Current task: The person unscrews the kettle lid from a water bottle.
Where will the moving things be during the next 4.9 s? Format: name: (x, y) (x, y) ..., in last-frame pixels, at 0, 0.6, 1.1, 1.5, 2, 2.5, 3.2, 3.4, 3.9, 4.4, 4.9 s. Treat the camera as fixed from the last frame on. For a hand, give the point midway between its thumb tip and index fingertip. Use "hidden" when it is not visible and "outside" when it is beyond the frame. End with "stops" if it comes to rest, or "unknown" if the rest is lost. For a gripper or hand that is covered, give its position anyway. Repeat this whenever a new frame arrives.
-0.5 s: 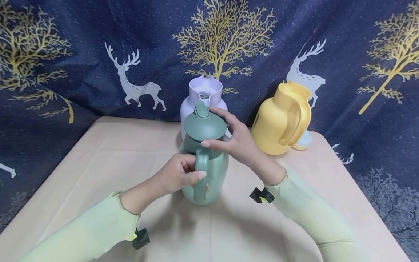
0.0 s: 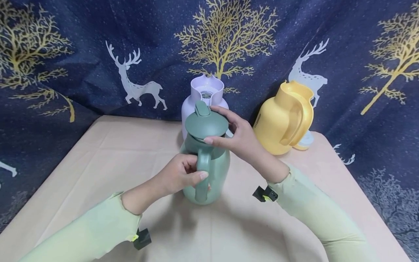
green jug lid with white stopper: (206, 124) (211, 117) (217, 110) (232, 113) (256, 125) (259, 146) (255, 170) (253, 175) (253, 179) (254, 181) (242, 180)
right hand: (208, 120) (214, 109) (220, 103) (233, 104) (257, 122) (260, 145) (256, 168) (254, 173) (253, 180) (250, 181) (238, 183)

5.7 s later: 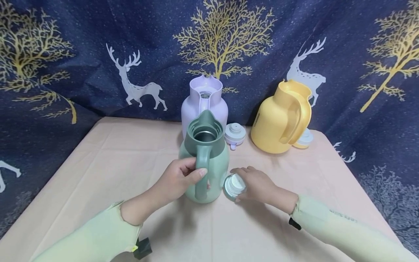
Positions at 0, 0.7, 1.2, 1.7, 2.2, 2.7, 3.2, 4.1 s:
green thermos jug: (204, 160) (205, 160) (203, 161) (175, 152) (148, 140) (132, 130) (128, 122) hidden
green jug lid with white stopper: (235, 186) (237, 185) (236, 185) (214, 179) (187, 170) (170, 154) (165, 141) hidden
left hand: (206, 174) (208, 173) (199, 176) (160, 162) (130, 144) (110, 128) (106, 118) unknown
right hand: (234, 187) (240, 186) (237, 188) (216, 181) (188, 171) (171, 157) (167, 145) unknown

